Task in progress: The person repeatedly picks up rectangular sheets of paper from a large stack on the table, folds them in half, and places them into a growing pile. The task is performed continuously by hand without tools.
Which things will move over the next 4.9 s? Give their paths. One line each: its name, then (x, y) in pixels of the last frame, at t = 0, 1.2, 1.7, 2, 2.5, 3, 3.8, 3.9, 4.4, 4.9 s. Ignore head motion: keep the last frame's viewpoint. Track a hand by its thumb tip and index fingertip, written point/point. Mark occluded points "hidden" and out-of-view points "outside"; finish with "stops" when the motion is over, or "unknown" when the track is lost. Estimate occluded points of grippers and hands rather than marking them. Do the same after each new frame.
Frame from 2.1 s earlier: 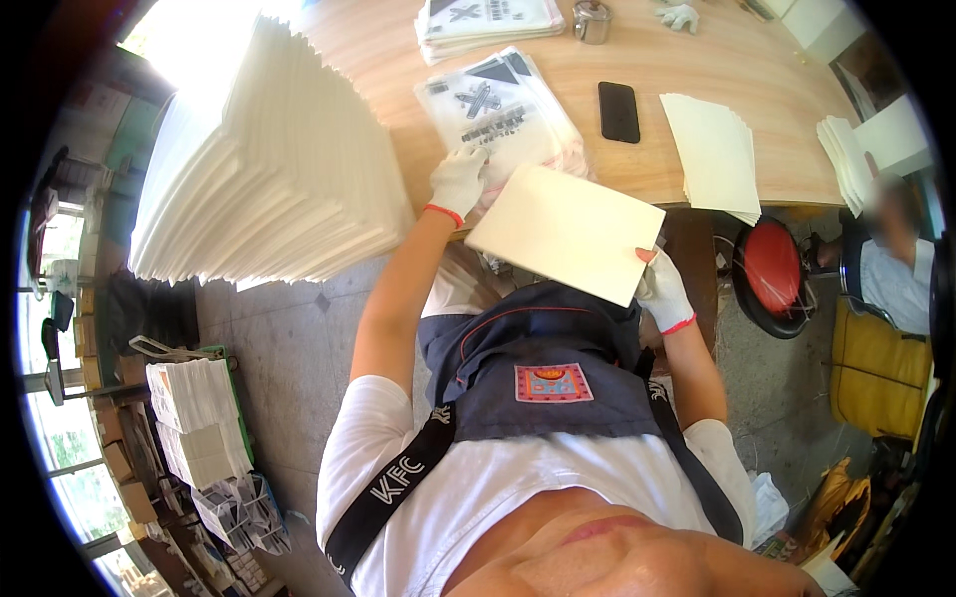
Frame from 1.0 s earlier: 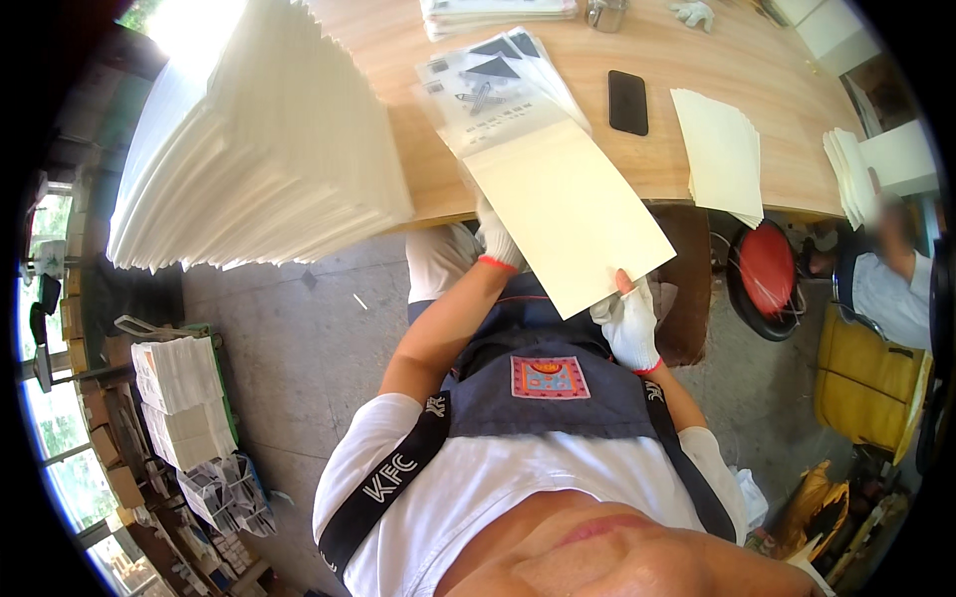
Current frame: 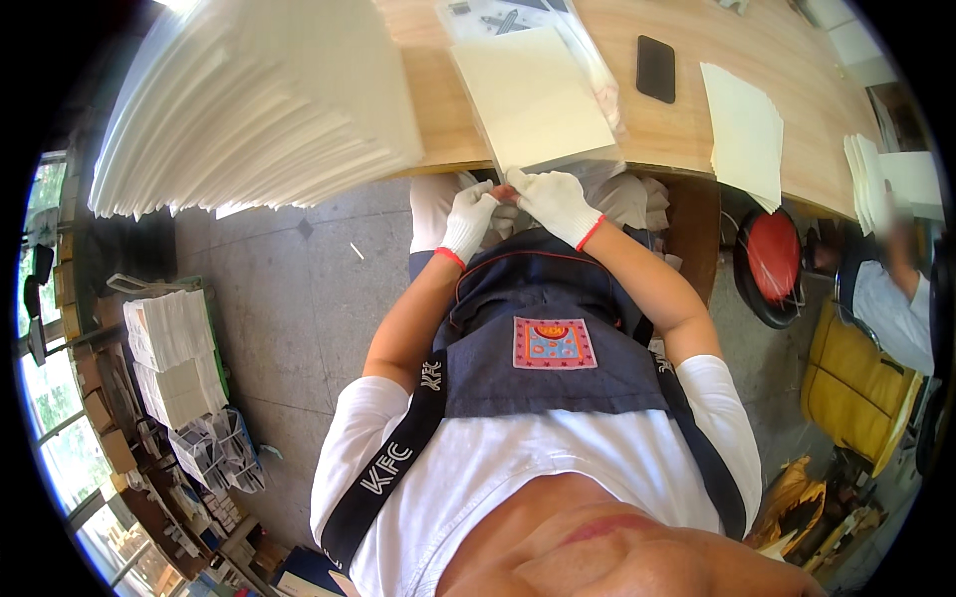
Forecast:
cream paper sheets: (532, 96) (527, 110) (514, 119) (514, 124) (204, 25) outside hidden hidden hidden hidden
clear printed plastic bag: (533, 103) (528, 120) (514, 119) (514, 124) (204, 25) outside hidden hidden hidden hidden
cream paper sheets: (744, 133) (744, 133) (744, 133) (744, 133) (744, 133) (744, 133) (744, 133) (744, 133) (742, 148) (584, 182)
left hand: (501, 187)/(508, 193) (469, 197)/(465, 188) (474, 189)/(466, 192) (467, 176)/(464, 166) (76, 181)/(66, 160) (149, 249)/(145, 225) (528, 122)/(537, 106) (521, 110)/(522, 92) (502, 108)/(509, 90) (501, 105)/(510, 91)
right hand: (517, 197)/(523, 186) (682, 294)/(690, 296) (580, 173)/(589, 174) (600, 171)/(594, 180) outside (480, 54)/(470, 88) (725, 187)/(719, 181) (728, 185)/(723, 182) (754, 207)/(756, 194) (661, 197)/(644, 183)

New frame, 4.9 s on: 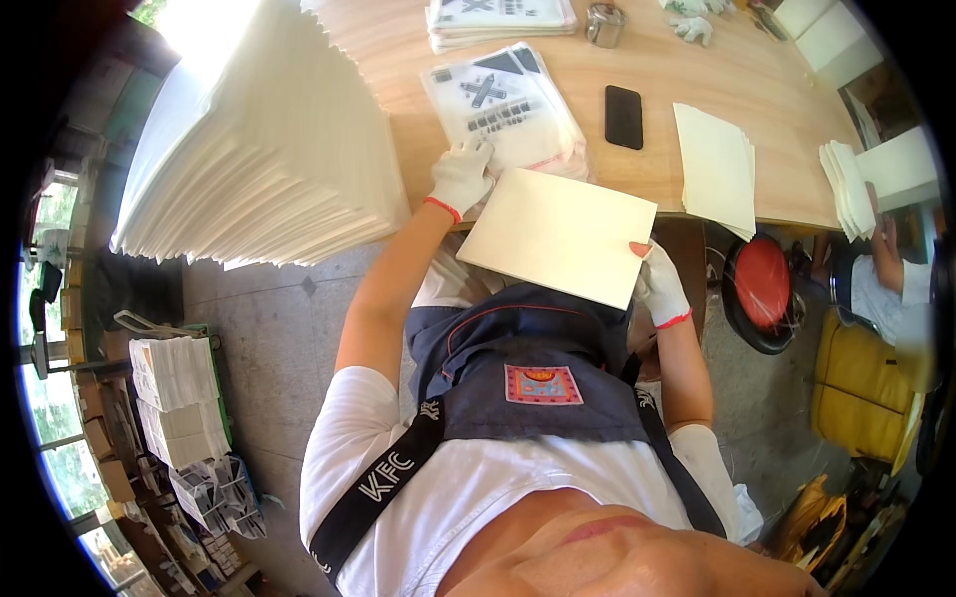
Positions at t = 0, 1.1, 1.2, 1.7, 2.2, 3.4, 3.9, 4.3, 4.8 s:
cream paper sheets: (560, 236) (550, 222) (539, 209) (516, 158) (512, 164) (499, 175) (148, 130) (182, 98) hidden
clear printed plastic bag: (500, 119) (507, 145) (530, 183) (518, 166) (514, 172) (499, 175) (147, 131) (182, 98) hidden
left hand: (482, 168)/(489, 154) (527, 220)/(538, 206) (522, 238)/(531, 225) (489, 249)/(496, 247) (482, 251)/(487, 256) (468, 225)/(463, 213) (60, 227)/(63, 205) (172, 268)/(176, 249) (459, 267)/(464, 258)
right hand: (634, 242)/(618, 231) (592, 276)/(581, 266) (573, 262)/(562, 255) (526, 246)/(521, 244) (610, 222)/(602, 222) (568, 222)/(563, 232) (252, 42)/(276, 67) (414, 63)/(411, 89) (697, 216)/(690, 214)

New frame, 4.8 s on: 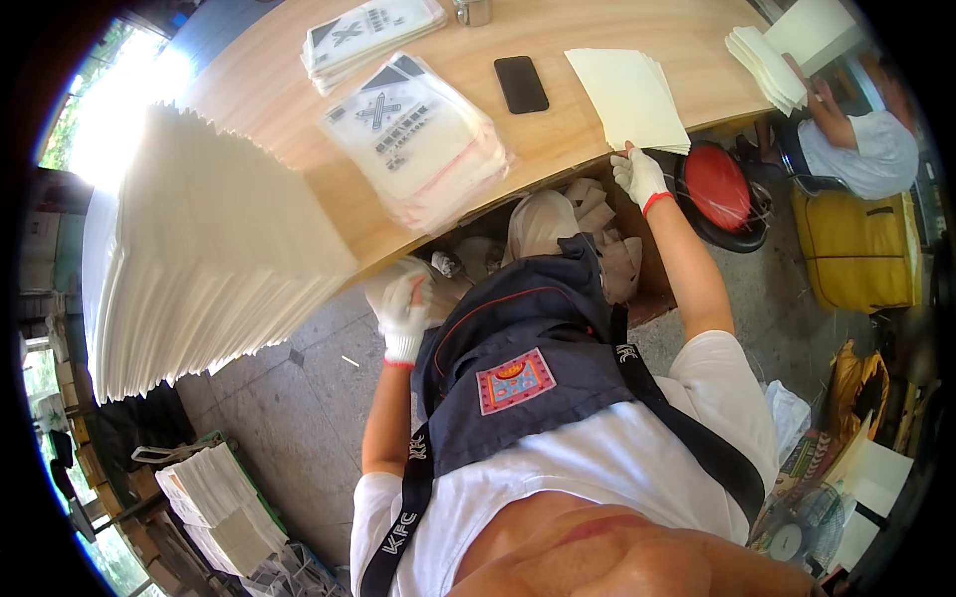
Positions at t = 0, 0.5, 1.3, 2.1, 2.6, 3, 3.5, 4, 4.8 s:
cream paper sheets: (629, 99) (618, 125) (495, 186) (483, 214) (485, 235) (417, 168) (415, 172) (419, 180) (420, 195)
clear printed plastic bag: (417, 143) (410, 141) (399, 135) (413, 157) (425, 178) (425, 172) (423, 175) (428, 188) (421, 195)
left hand: (417, 289)/(419, 278) (417, 186)/(413, 171) (383, 187)/(391, 177) (446, 206)/(463, 188) (444, 240)/(467, 221) (474, 249)/(479, 238) (429, 261)/(435, 257) (416, 274)/(416, 268) (403, 258)/(406, 264)
right hand: (628, 149)/(620, 149) (650, 172)/(642, 168) (572, 204)/(562, 190) (562, 249)/(548, 241) (556, 271)/(546, 268) (491, 203)/(476, 205) (443, 259)/(448, 249) (633, 237)/(634, 229) (516, 191)/(520, 195)

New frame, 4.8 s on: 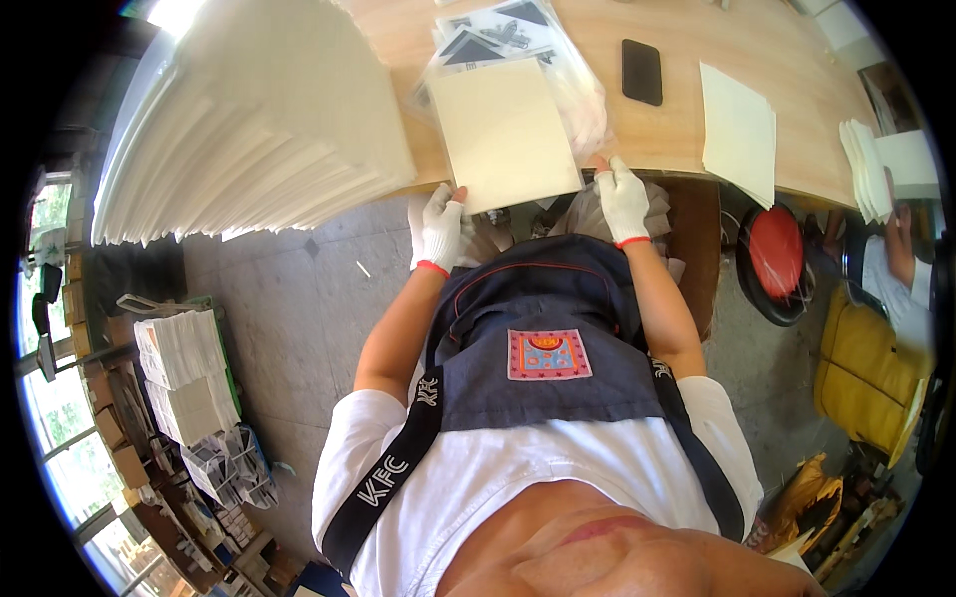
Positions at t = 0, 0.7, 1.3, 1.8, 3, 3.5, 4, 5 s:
cream paper sheets: (503, 134) (167, 75) (174, 28) hidden hidden hidden hidden hidden
clear printed plastic bag: (503, 134) (167, 75) (174, 28) hidden hidden hidden hidden hidden
cream paper sheets: (738, 131) (738, 131) (738, 131) (738, 131) (744, 120) (618, 177) (586, 181) (569, 174)
clear printed plastic bag: hidden (507, 113) (507, 113) (505, 96) (502, 94) (500, 90) (505, 88) (502, 100)
left hand: (464, 188)/(464, 195) (55, 218)/(56, 183) (336, 240)/(315, 220) (522, 112)/(527, 85) (476, 146)/(487, 129) (473, 153)/(485, 134) (473, 144)/(488, 137) (468, 145)/(480, 141)
right hand: (599, 170)/(600, 174) outside/(289, 19) (631, 147)/(619, 152) (719, 172)/(703, 169) (777, 160)/(778, 170) (705, 185)/(692, 170) (654, 218)/(650, 203) (641, 214)/(636, 202)

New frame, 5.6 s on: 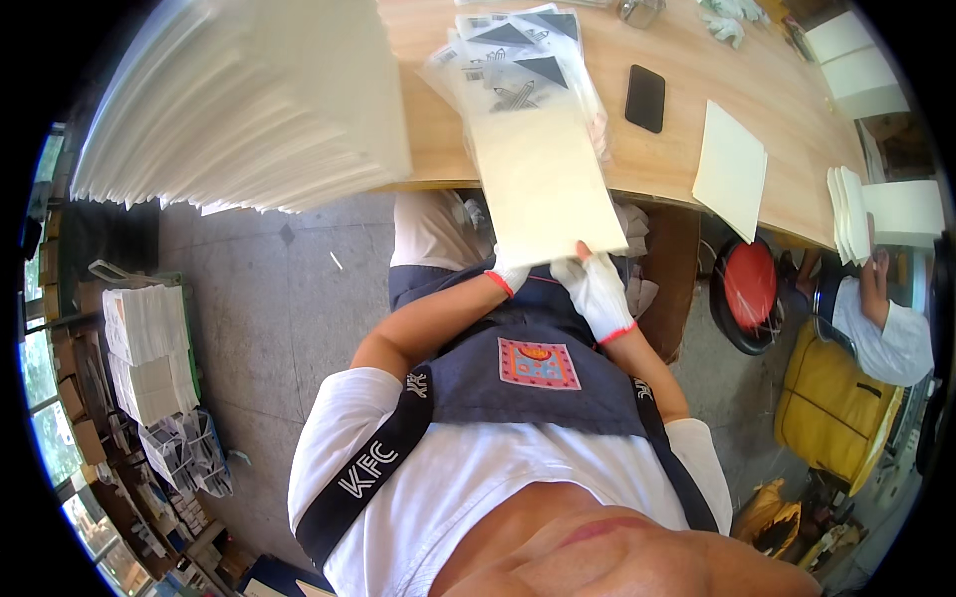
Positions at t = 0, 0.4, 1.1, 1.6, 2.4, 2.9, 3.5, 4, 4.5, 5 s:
cream paper sheets: (547, 182) (524, 122) (515, 130) (513, 129) (486, 112) (185, 14) outside hidden hidden hidden
clear printed plastic bag: (538, 157) (525, 131) (516, 140) (512, 136) (486, 112) (186, 14) outside hidden hidden hidden
cream paper sheets: (732, 169) (732, 169) (732, 169) (732, 169) (732, 169) (732, 169) (732, 169) (732, 169) (742, 171) (585, 229)
left hand: (531, 218)/(544, 209) (519, 220)/(525, 219) (469, 219)/(472, 222) (478, 212)/(481, 204) (447, 175)/(424, 185) (76, 157)/(79, 131) (472, 209)/(473, 178) (507, 141)/(518, 125) (508, 142)/(519, 128) (475, 149)/(486, 137)
right hand: (586, 239)/(578, 231) (560, 204)/(543, 197) (661, 216)/(663, 216) (580, 210)/(581, 196) (565, 183)/(560, 198) outside/(258, 12) (689, 212)/(682, 206) (707, 210)/(691, 204) (738, 206)/(734, 204) (653, 248)/(637, 233)

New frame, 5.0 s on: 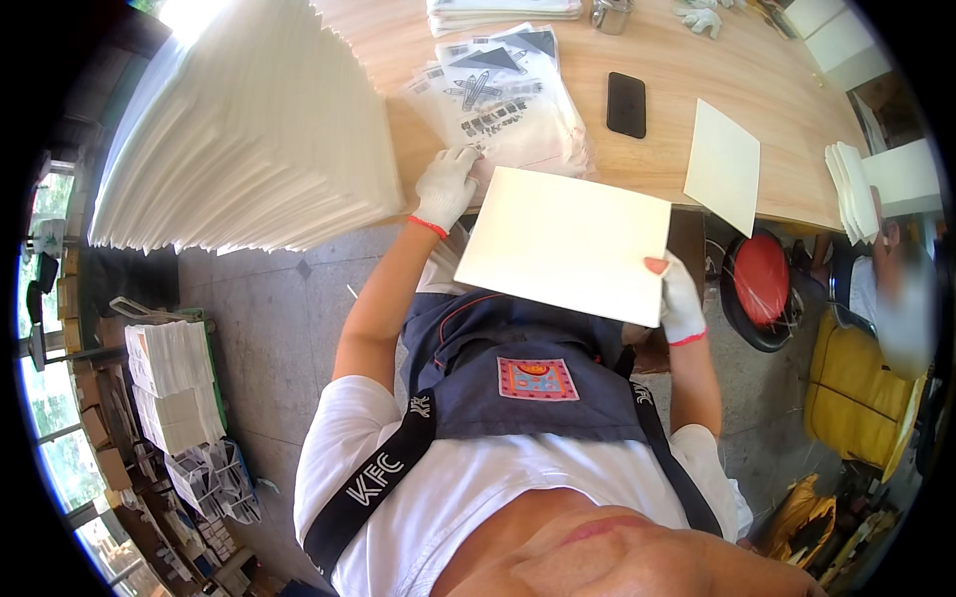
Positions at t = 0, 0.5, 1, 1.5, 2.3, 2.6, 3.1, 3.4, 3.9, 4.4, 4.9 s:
cream paper sheets: (568, 243) (565, 211) (544, 213) (529, 222) (509, 146) (512, 146) (507, 155) (504, 156) (495, 159) (185, 109) (143, 89)
clear printed plastic bag: (493, 122) (495, 118) (495, 134) (473, 152) (514, 154) (516, 154) (510, 167) (504, 160) (495, 159) (185, 109) (143, 89)
left hand: (467, 176)/(476, 163) (462, 170)/(480, 159) (494, 182)/(516, 174) (474, 213)/(492, 202) (492, 238)/(498, 238) (477, 233)/(484, 235) (460, 240)/(465, 223) (470, 234)/(466, 233) (451, 198)/(449, 201) (70, 219)/(74, 190) (172, 303)/(135, 287)
right hand: (649, 254)/(633, 241) (616, 259)/(610, 243) (598, 274)/(586, 266) (584, 286)/(577, 281) (529, 233)/(519, 221) (497, 238)/(498, 230) (646, 289)/(653, 284) (563, 225)/(570, 212) (570, 206)/(569, 214) (344, 17)/(366, 54) (445, 76)/(441, 114)

